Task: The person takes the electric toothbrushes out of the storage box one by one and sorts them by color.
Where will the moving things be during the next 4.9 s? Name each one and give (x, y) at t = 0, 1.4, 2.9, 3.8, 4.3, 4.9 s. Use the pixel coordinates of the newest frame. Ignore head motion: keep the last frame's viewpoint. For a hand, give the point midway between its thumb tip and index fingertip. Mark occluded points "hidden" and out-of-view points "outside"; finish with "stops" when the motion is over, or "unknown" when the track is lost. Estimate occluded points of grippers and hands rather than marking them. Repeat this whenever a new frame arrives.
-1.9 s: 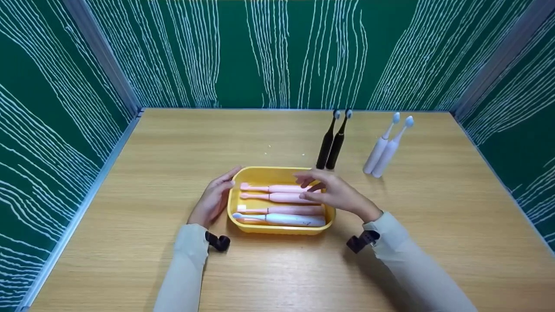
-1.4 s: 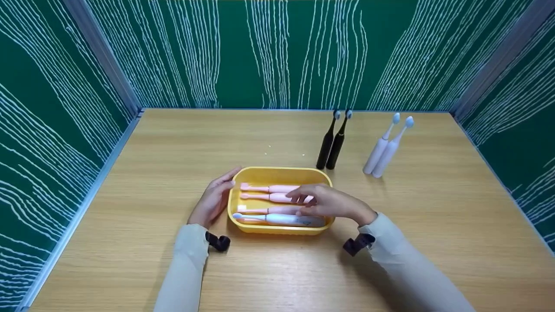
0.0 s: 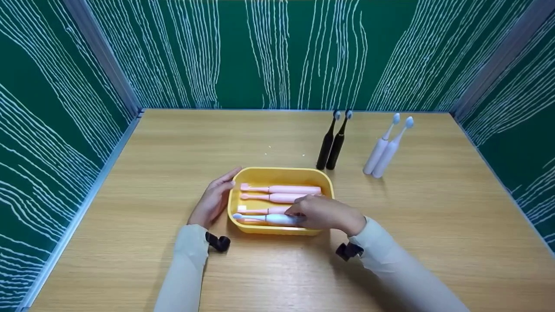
white electric toothbrush: (281, 219) (282, 214) (286, 203) (297, 185) (313, 173) (330, 164)
right hand: (305, 221) (307, 215) (313, 206) (324, 191) (336, 178) (350, 172)

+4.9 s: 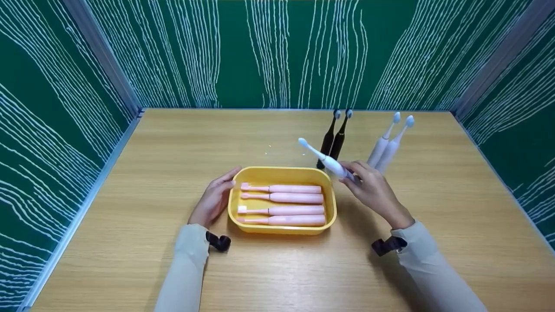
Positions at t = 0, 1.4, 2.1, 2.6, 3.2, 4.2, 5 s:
white electric toothbrush: (330, 163) (385, 151) (403, 154) (407, 152) (406, 154) stops
right hand: (351, 171) (393, 160) (406, 161) (412, 159) (412, 158) (408, 158) (408, 158)

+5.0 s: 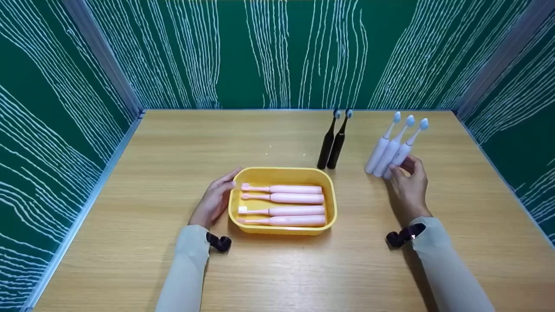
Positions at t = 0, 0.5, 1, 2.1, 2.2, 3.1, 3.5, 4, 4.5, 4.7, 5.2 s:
right hand: (408, 158) (409, 158) (415, 154) (416, 150) (412, 149) (355, 157) (333, 161) (316, 168) (308, 176) (306, 178) (302, 183)

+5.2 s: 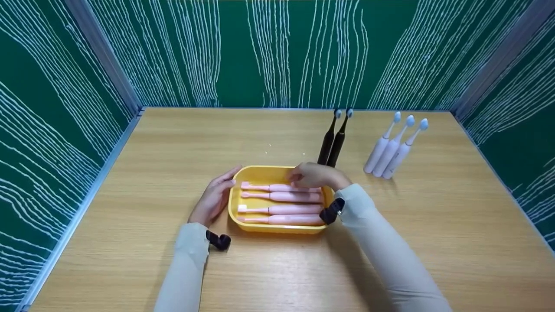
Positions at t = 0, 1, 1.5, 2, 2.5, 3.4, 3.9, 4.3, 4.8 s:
pink electric toothbrush: (282, 187) (282, 189) (283, 192) (284, 193) (284, 192) (283, 184) (287, 171) (295, 161) (313, 150)
right hand: (302, 182) (306, 189) (306, 190) (310, 193) (309, 190) (308, 185) (309, 176) (315, 169) (328, 160)

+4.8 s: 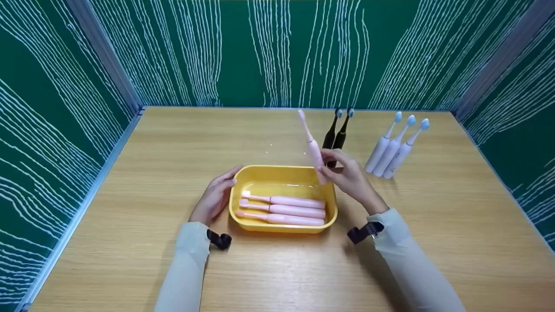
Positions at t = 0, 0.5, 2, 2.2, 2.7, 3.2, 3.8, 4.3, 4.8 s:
pink electric toothbrush: (314, 150) (334, 145) (353, 171) (353, 172) (353, 176) (355, 178) (359, 177) stops
right hand: (329, 159) (347, 155) (362, 177) (362, 179) (363, 183) (364, 185) (369, 183) (368, 182) (371, 177)

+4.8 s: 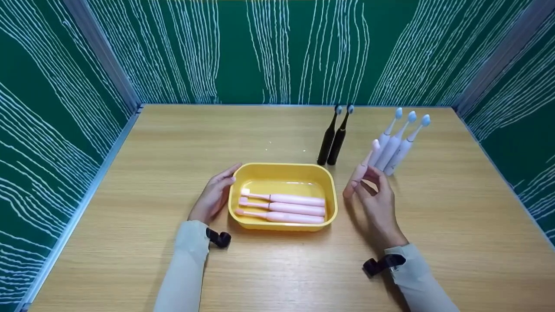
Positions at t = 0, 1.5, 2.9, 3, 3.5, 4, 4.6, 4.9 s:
right hand: (371, 174) (328, 172) (297, 186) (298, 187) (299, 191) (301, 195) stops

